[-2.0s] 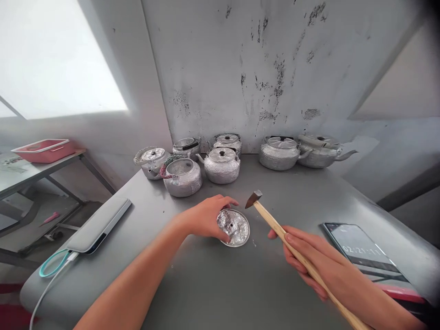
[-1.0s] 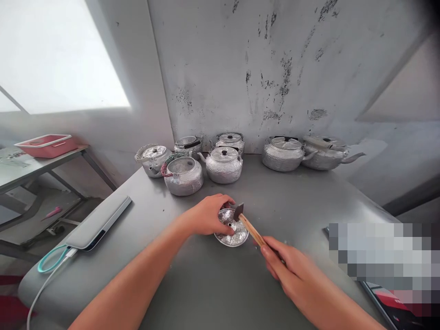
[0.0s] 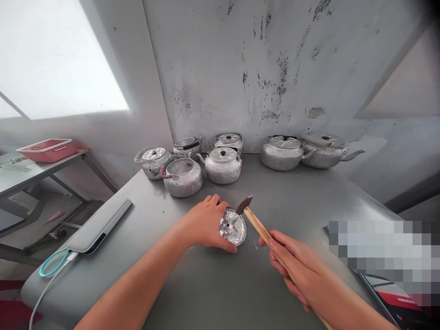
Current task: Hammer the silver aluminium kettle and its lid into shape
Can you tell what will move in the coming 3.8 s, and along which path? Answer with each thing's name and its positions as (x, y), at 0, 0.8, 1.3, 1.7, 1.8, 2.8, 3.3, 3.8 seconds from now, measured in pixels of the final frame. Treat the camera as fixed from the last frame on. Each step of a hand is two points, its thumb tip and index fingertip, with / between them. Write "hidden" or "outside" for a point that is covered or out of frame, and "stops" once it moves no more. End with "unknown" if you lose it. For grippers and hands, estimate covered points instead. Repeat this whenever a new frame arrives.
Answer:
hammer with wooden handle: (270, 241) (261, 243) (260, 244) (259, 245) (264, 244) (262, 252) (260, 252) (267, 247)
left hand: (234, 253)/(231, 211) (225, 220)/(234, 208) stops
right hand: (267, 236)/(262, 250) (261, 243)/(260, 262) (260, 241)/(259, 260) (260, 245)/(256, 260) (263, 241)/(255, 253) (265, 251)/(260, 274) (264, 251)/(264, 277) (261, 242)/(264, 266)

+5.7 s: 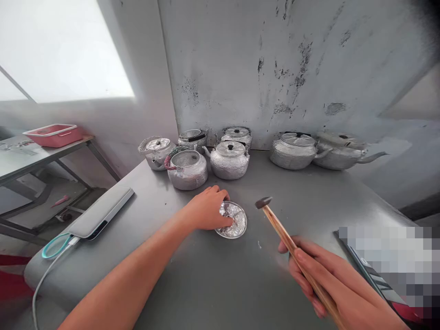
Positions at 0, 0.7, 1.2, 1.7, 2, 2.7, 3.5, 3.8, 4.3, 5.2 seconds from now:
hammer with wooden handle: (292, 247) (279, 249) (278, 246) (277, 245) (279, 245) (279, 245) (287, 246) (276, 254) (277, 251) (279, 249)
left hand: (233, 222)/(228, 204) (230, 224)/(238, 205) (229, 225)/(240, 210) (229, 225)/(239, 211) (230, 225)/(240, 211) (229, 225)/(239, 209) (230, 225)/(240, 208) (230, 224)/(240, 206) (229, 224)/(239, 214) (229, 224)/(238, 213)
right hand: (297, 250)/(288, 264) (276, 251)/(268, 243) (274, 252)/(267, 253) (271, 253)/(276, 273) (272, 253)/(276, 270) (273, 249)/(270, 259) (282, 252)/(265, 255) (276, 262)/(262, 258) (277, 259)/(268, 275) (284, 255)/(272, 258)

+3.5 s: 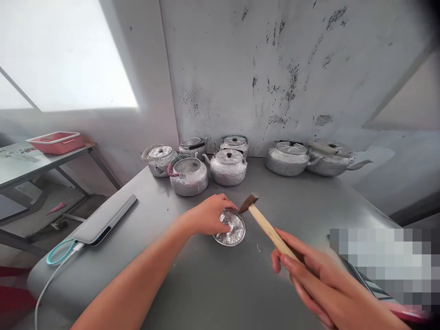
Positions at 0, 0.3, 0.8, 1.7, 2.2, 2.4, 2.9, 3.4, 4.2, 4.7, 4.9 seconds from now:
hammer with wooden handle: (283, 247) (273, 256) (274, 253) (276, 251) (273, 252) (275, 251) (271, 251) (272, 253) (273, 252) (278, 247) (277, 246)
left hand: (230, 230)/(240, 213) (230, 229)/(240, 212) (230, 229)/(239, 219) (230, 229)/(238, 218) (229, 229)/(238, 218) (230, 229)/(238, 218) (229, 230)/(237, 218) (230, 230)/(237, 217) (233, 238)/(238, 219) (231, 234)/(235, 218) (231, 233)/(234, 220)
right hand: (278, 253)/(263, 257) (274, 263)/(260, 261) (274, 259)/(267, 276) (280, 256)/(270, 260) (275, 259)/(275, 275) (275, 259)/(274, 271) (275, 260)/(274, 272) (276, 261)/(277, 271) (275, 259)/(271, 267) (286, 255)/(275, 260) (286, 259)/(272, 248)

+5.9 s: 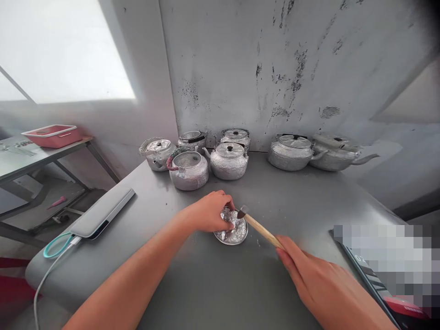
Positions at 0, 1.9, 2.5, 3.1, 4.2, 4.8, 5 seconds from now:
round silver aluminium kettle lid: (231, 227) (234, 217) (237, 217) (239, 221) stops
hammer with wooden handle: (277, 244) (309, 230) (301, 235) (290, 243) (288, 245) (280, 247) (280, 247)
left hand: (233, 229)/(232, 214) (235, 223)/(243, 197) (233, 218)/(248, 205) (249, 236)/(239, 211) (252, 246)/(238, 218) stops
right hand: (280, 255)/(281, 261) (307, 222)/(289, 229) (294, 222)/(280, 228) (288, 246)/(289, 263) (286, 255)/(284, 271) (284, 257)/(284, 272) (284, 255)/(284, 274)

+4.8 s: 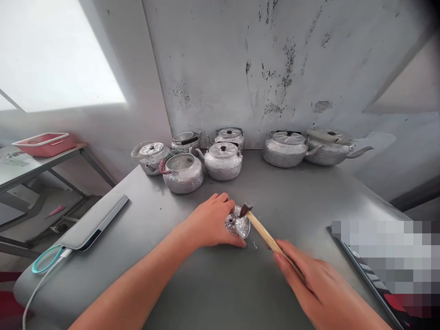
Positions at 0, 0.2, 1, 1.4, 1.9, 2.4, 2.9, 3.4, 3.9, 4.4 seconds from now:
round silver aluminium kettle lid: (236, 224) (237, 224) (238, 224) (238, 224) (238, 224) (230, 227) (228, 226) (226, 222) (226, 223) (229, 219)
hammer with wooden handle: (276, 247) (276, 248) (275, 248) (272, 251) (274, 249) (282, 248) (288, 245) (288, 245) (285, 246) (294, 243)
left hand: (248, 249)/(233, 219) (248, 249)/(234, 219) (250, 249)/(233, 220) (250, 249)/(232, 221) (250, 249)/(232, 220) (234, 230)/(234, 205) (233, 220)/(235, 211) (232, 214)/(233, 206) (230, 218)/(231, 209) (230, 212)/(228, 202)
right hand: (280, 258)/(281, 274) (280, 257)/(281, 276) (279, 259)/(275, 274) (279, 261)/(273, 274) (280, 262)/(270, 268) (285, 251)/(270, 250) (287, 239)/(270, 243) (286, 240)/(284, 267) (282, 240)/(278, 263) (287, 235)/(274, 244)

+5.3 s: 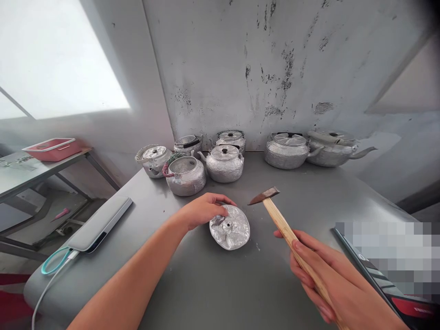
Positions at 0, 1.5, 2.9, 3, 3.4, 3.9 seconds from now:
round silver aluminium kettle lid: (230, 227) (231, 226) (230, 219) (230, 218) stops
right hand: (287, 236)/(283, 256) (288, 238)/(297, 273) (286, 240)/(277, 248) (286, 241)/(279, 251) (284, 240)/(278, 252) (286, 240)/(278, 248)

